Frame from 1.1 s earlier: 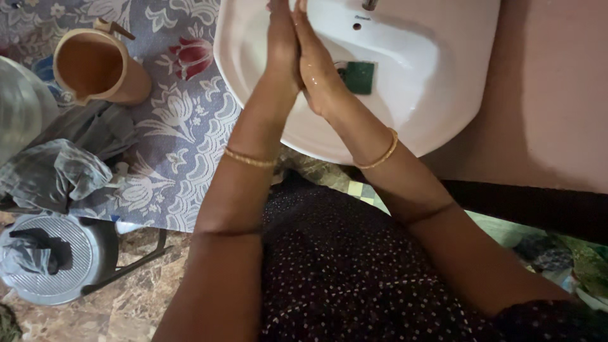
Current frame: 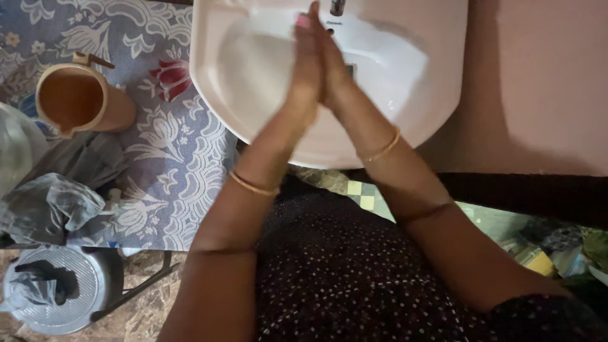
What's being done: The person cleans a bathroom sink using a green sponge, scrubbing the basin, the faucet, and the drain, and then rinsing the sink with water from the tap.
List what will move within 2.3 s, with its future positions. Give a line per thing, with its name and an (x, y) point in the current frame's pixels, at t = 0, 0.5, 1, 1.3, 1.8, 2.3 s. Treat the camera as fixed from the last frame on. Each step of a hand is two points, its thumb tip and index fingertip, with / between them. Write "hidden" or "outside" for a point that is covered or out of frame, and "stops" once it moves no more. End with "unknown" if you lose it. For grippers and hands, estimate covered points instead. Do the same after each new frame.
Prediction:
green sponge: (350, 72) (350, 72) (350, 72) (350, 72) (334, 84) outside
small blue soap piece: hidden hidden (353, 63) outside outside outside
left hand: (290, 21)/(298, 18) (278, 16)/(274, 19) (274, 43)/(269, 76) (288, 89)/(280, 100) (291, 88)/(283, 98) (273, 104)/(262, 105)
right hand: (316, 14)/(296, 21) (310, 46)/(293, 38) (355, 37)/(354, 59) outside (329, 102)/(340, 73) outside

